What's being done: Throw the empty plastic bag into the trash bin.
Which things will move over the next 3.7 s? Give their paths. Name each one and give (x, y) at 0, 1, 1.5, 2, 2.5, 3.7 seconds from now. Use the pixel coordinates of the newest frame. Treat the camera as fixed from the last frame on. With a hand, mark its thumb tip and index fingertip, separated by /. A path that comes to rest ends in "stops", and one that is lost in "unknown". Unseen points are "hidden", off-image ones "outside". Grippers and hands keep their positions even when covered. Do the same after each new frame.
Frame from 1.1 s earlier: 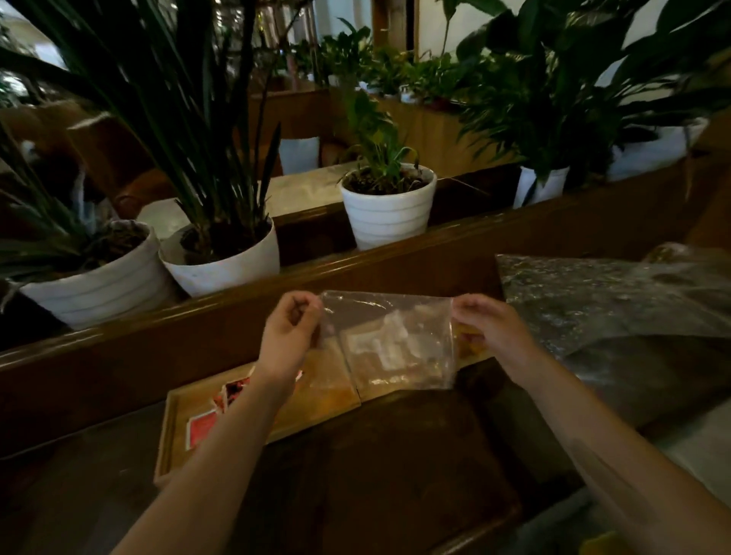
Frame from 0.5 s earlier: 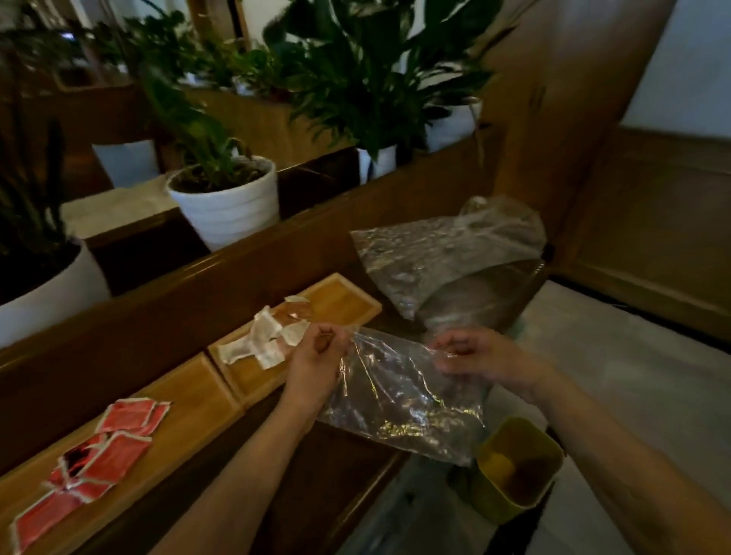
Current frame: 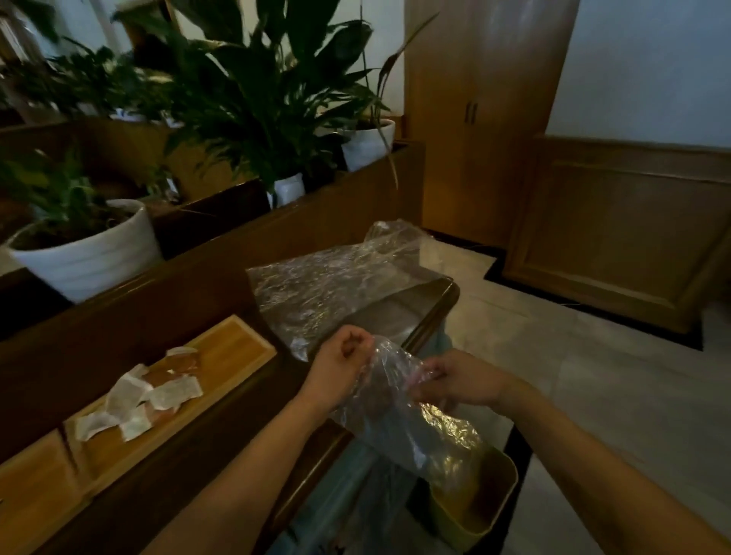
small clear plastic bag: (409, 417) (482, 334) (506, 328) (579, 354) (614, 390) (495, 483)
large crinkled clear plastic bag: (340, 284) (355, 289) (419, 262) (521, 292) (536, 363) (467, 477)
left hand: (371, 341)/(373, 343) (363, 300)/(362, 273) (419, 273)/(420, 260) (522, 311)/(519, 301) (532, 372)/(526, 362) (467, 476)/(456, 456)
right hand: (411, 389)/(408, 389) (493, 322)/(488, 321) (516, 328)/(514, 321) (593, 365)/(593, 357) (623, 412)/(619, 405) (500, 483)/(493, 486)

